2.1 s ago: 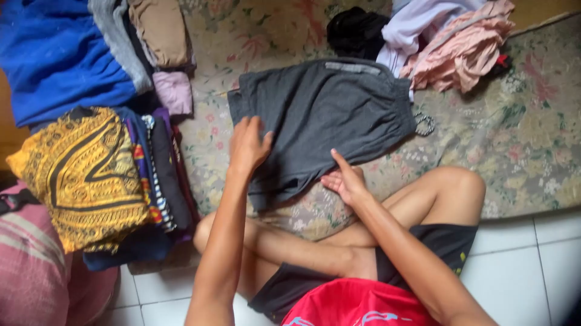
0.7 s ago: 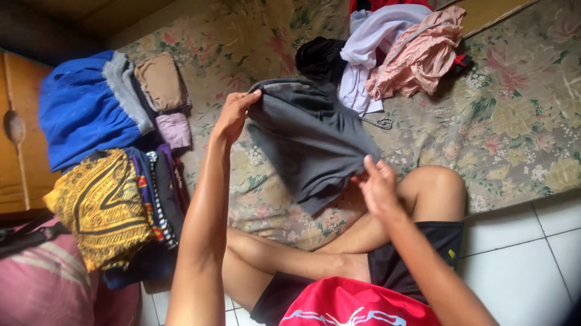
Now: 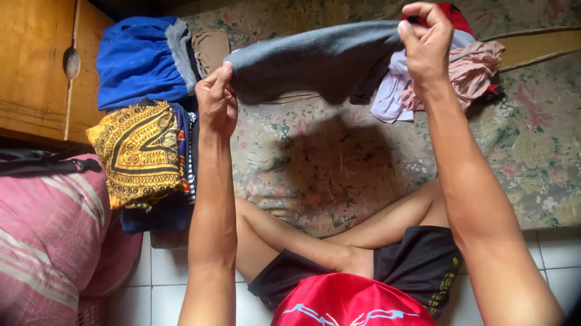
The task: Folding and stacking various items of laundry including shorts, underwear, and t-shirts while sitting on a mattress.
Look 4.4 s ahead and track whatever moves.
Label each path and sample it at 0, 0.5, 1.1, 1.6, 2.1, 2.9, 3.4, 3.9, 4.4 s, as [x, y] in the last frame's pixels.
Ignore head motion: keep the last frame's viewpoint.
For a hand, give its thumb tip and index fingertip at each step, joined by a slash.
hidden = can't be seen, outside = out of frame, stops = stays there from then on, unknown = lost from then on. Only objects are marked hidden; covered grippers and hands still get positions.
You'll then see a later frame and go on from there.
gray shorts: [313, 63] [321, 135] [317, 130] [172, 22] [143, 59] [137, 63] stops
pink underwear: [468, 72] [468, 72] [468, 72] [468, 72] [468, 72] [468, 72] [455, 82] [445, 72] [318, 119]
left hand: [229, 65]/[233, 76] [298, 181]/[281, 156] [265, 157]/[263, 146] [99, 42]/[95, 41] [170, 98]/[165, 92] [293, 93]/[291, 84] [408, 68]/[398, 52] [402, 103]/[413, 66] [309, 77]/[311, 82]
right hand: [399, 22]/[404, 12] [376, 152]/[371, 148] [374, 116]/[366, 109] outside [174, 18]/[155, 13] [339, 57]/[336, 42] [445, 104]/[450, 84] [412, 88]/[407, 81] [361, 86]/[352, 97]

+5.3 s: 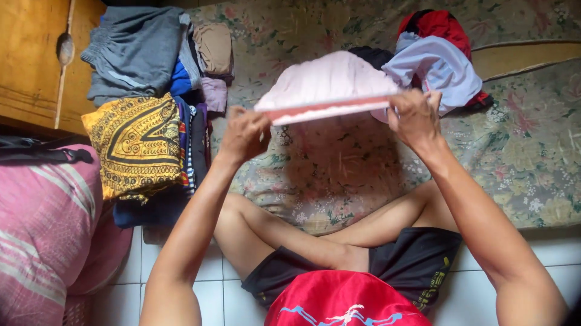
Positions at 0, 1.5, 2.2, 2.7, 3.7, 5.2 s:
pink underwear: [331, 89] [332, 113] [329, 102] [325, 143] [307, 114] [229, 89]
left hand: [265, 125]/[270, 127] [305, 121]/[308, 110] [321, 92]/[319, 89] [305, 170]/[300, 167] [298, 120]/[295, 115] [233, 105]/[225, 101]
right hand: [394, 108]/[389, 107] [343, 144]/[338, 157] [345, 101]/[348, 108] [345, 159]/[349, 165] [323, 114]/[331, 106] [233, 83]/[234, 77]

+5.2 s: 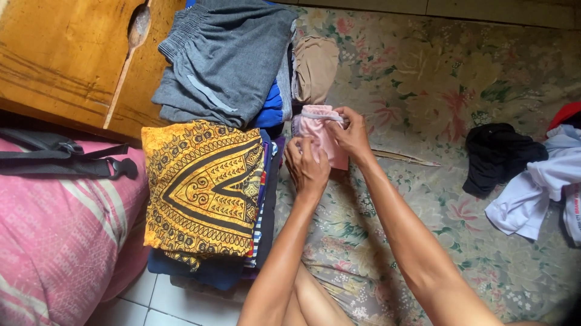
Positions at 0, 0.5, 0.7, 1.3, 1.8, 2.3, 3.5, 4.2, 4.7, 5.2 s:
black underwear: [497, 156] [497, 156] [497, 156] [500, 157] [498, 243] outside [460, 278] [432, 253] [459, 230] [412, 237]
left hand: [319, 150]/[313, 144] [313, 150]/[308, 134] [321, 149]/[307, 126] [396, 207]/[399, 183] [466, 255]/[481, 230] [512, 318]/[513, 303] [477, 298]/[456, 204] [395, 225]/[414, 218] [362, 242]/[359, 216] [347, 212]/[344, 204]
right hand: [327, 123]/[329, 114] [321, 116]/[331, 102] [323, 120]/[321, 116] [464, 193]/[478, 172] [494, 248]/[480, 238] outside [464, 307]/[489, 263] [497, 239]/[500, 239] [527, 246]/[538, 240] [485, 221]/[486, 214]

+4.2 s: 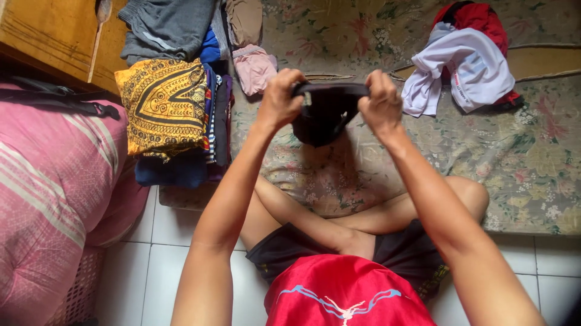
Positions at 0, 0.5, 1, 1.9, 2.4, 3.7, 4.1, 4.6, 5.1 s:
black underwear: [327, 110] [351, 96] [341, 130] [340, 116] [331, 113] [313, 105] [261, 60] [246, 59] [251, 64]
left hand: [298, 96]/[306, 84] [287, 126]/[280, 105] [291, 129]/[289, 125] [339, 108]/[335, 103] [331, 100]/[326, 92] [298, 120]/[300, 105] [264, 88]/[264, 86] [271, 105]/[258, 77] [300, 121]/[296, 100]
right hand: [372, 94]/[370, 90] [408, 105]/[412, 97] [388, 105]/[395, 104] [357, 113]/[369, 108] [344, 103]/[349, 97] [333, 112]/[327, 102] [281, 54]/[271, 55] [255, 70]/[261, 47] [354, 91]/[360, 74]

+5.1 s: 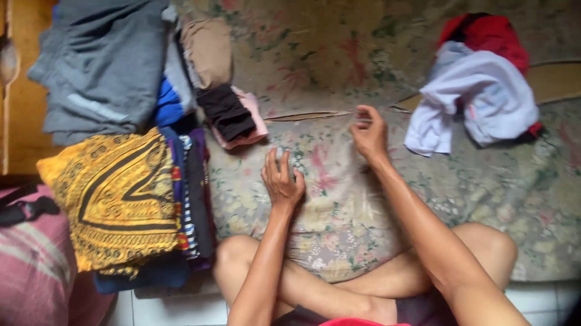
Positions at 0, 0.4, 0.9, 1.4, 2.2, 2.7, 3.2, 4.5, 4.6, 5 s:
white t-shirt with blue trim: [474, 98] [469, 100] [390, 187] [324, 194] [317, 175] [321, 187] [326, 216] [344, 233] [344, 244] [353, 232]
left hand: [295, 173]/[288, 152] [366, 169]/[366, 146] [335, 179]/[341, 170] [291, 167]/[316, 163] [300, 212]/[306, 207] [303, 233]/[307, 226] [310, 209]/[321, 201] [329, 221]/[331, 219] [341, 224]/[339, 231] [349, 263]/[349, 252]
right hand: [353, 127]/[359, 107] [415, 137]/[421, 126] [388, 186]/[384, 169] [402, 193]/[409, 162] [348, 227]/[369, 199] [355, 238]/[354, 233] [358, 247]/[340, 213] [367, 232]/[350, 226] [342, 263]/[348, 260] [379, 202]/[377, 200]

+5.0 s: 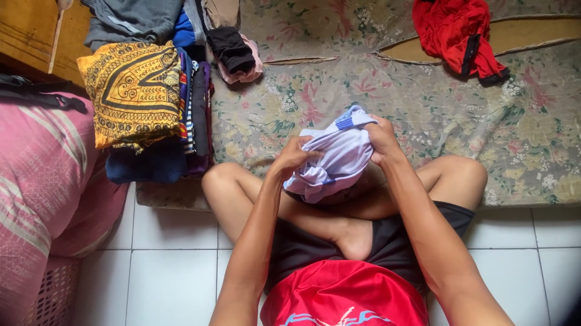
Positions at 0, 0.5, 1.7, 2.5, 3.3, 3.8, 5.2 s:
white t-shirt with blue trim: [333, 156] [327, 149] [339, 148] [354, 135] [327, 97] [324, 95] [337, 137]
left hand: [323, 159]/[323, 150] [317, 123]/[320, 114] [322, 120]/[320, 114] [334, 111]/[330, 106] [301, 100]/[296, 103] [320, 127]/[315, 140] [301, 117]/[305, 116]
right hand: [354, 119]/[354, 121] [359, 131]/[353, 125] [363, 133]/[343, 116] [383, 102]/[357, 95] [387, 124]/[393, 109] [335, 139]/[334, 130] [359, 120]/[346, 111]

